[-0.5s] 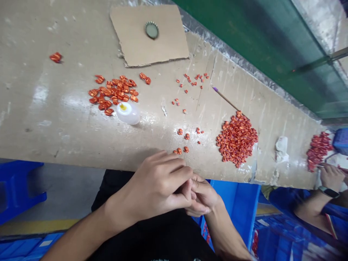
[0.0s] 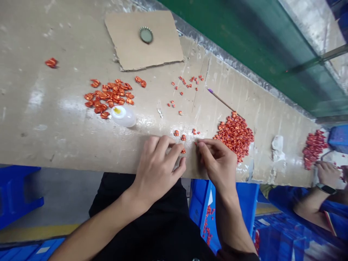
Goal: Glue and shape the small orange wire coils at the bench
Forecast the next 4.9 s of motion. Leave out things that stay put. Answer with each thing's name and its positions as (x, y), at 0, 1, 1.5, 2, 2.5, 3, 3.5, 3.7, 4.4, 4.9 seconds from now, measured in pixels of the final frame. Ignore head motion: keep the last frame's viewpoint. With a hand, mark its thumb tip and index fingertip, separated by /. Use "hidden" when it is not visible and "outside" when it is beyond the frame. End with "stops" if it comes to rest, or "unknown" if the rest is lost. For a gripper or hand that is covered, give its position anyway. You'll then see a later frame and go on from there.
small orange wire coil: hidden hidden hidden (176, 152) (177, 153) (179, 158) stops
left hand: (180, 155)/(183, 151) (180, 152)/(183, 151) (178, 154)/(181, 151) (173, 154)/(174, 153) (173, 154)/(177, 152) (176, 157)/(177, 157) (176, 158)/(177, 158) stops
right hand: (198, 144)/(198, 144) (185, 150)/(188, 152) (187, 143)/(192, 147) (197, 131)/(194, 131) (196, 134)/(193, 133) (192, 148)/(193, 146) (190, 155)/(189, 156) (182, 159)/(185, 159) (179, 160)/(181, 161) (176, 161)/(186, 161)

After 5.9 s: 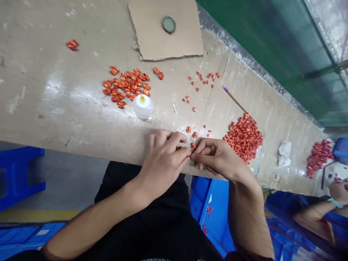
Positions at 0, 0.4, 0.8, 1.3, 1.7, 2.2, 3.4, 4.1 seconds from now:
small orange wire coil: hidden hidden hidden (182, 151) (186, 147) (186, 145) hidden hidden
left hand: (188, 154)/(188, 157) (188, 154)/(188, 156) (181, 151)/(184, 150) (178, 150)/(180, 151) (182, 147)/(182, 148) (183, 148)/(183, 147) (187, 154)/(196, 145) (193, 158)/(197, 148)
right hand: (187, 159)/(199, 159) (195, 152)/(202, 154) (207, 135)/(209, 136) (204, 141)/(204, 142) (193, 145)/(195, 148) (187, 145)/(189, 148) (203, 143)/(205, 148) (209, 144)/(210, 147)

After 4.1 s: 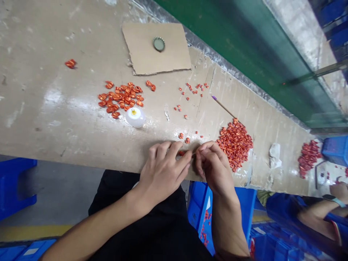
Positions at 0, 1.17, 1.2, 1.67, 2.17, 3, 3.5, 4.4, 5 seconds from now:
small glue bottle with yellow nozzle: (135, 117) (135, 117) (136, 116) (139, 120) (183, 162) (205, 140) (215, 130) (226, 131) (230, 132)
left hand: (186, 163)/(190, 153) (144, 144)/(125, 110) (146, 142)/(127, 106) (145, 125)/(143, 110) (181, 164)/(193, 151) (177, 163)/(186, 137) (179, 158)/(192, 133) (176, 149)/(178, 146) (180, 153)/(186, 151)
right hand: (201, 149)/(201, 151) (213, 153)/(219, 149) (212, 151)/(216, 148) (223, 139)/(222, 137) (177, 165)/(175, 149) unknown

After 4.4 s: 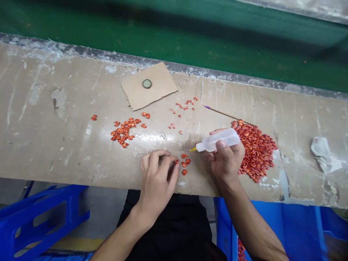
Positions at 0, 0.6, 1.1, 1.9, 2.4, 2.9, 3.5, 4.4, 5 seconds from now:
small glue bottle with yellow nozzle: (219, 141) (221, 141) (223, 141) (224, 139) (224, 139) (221, 144) (223, 144) (209, 153) (209, 153)
left hand: (176, 164)/(178, 162) (182, 168)/(187, 165) (183, 169)/(189, 166) (172, 169)/(183, 167) (182, 159)/(185, 155) (181, 152)/(185, 153) (183, 155)/(184, 155) (181, 160)/(183, 157) (180, 159)/(183, 157)
right hand: (216, 139)/(211, 136) (219, 138)/(213, 138) (219, 137)/(214, 139) (221, 134)/(215, 137) (220, 136)/(215, 137) (216, 140)/(214, 142) (216, 142)/(216, 143) (197, 153)/(204, 150) (199, 151)/(206, 153)

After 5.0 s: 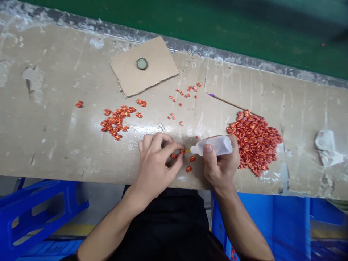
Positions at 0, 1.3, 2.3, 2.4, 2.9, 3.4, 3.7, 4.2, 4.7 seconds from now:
small glue bottle with yellow nozzle: (213, 146) (211, 148) (204, 150) (204, 150) (205, 149) (210, 153) (207, 154) (206, 154) (210, 154)
left hand: (180, 152)/(183, 150) (176, 156)/(177, 155) (172, 157)/(178, 155) (173, 158)/(178, 155) (174, 158)/(178, 155) (177, 166)/(177, 163) (180, 166)/(180, 164) (179, 165)/(181, 164) (178, 164)/(180, 163)
right hand: (201, 144)/(209, 146) (198, 148)/(203, 145) (191, 151)/(199, 147) (191, 151)/(199, 147) (193, 149)/(200, 147) (199, 152)/(202, 151) (194, 154)/(199, 152) (193, 154)/(199, 153) (199, 153)/(203, 152)

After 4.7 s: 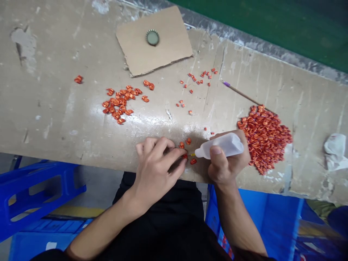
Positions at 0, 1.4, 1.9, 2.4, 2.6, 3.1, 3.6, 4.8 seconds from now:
small glue bottle with yellow nozzle: (221, 146) (225, 154) (224, 153) (230, 153) (241, 151) (245, 150) (235, 150) (258, 140)
small orange wire coil: (185, 156) (198, 151) (198, 151) (198, 151) (198, 151) (198, 150) (195, 154) (194, 155)
small orange wire coil: (193, 161) (192, 160) (192, 158) (191, 158) (188, 156) hidden hidden hidden
left hand: (183, 155)/(185, 155) (187, 160)/(190, 159) (189, 159)/(191, 158) (187, 158)/(190, 157) (183, 156)/(189, 154) (193, 152)/(196, 151) (191, 156)/(194, 152) (189, 154)/(193, 153)
right hand: (210, 144)/(213, 144) (213, 152)/(217, 149) (211, 150)/(216, 149) (221, 149)/(222, 149) (235, 147)/(231, 148) (240, 146)/(236, 146) (228, 146)/(227, 147) (251, 147)/(261, 143)

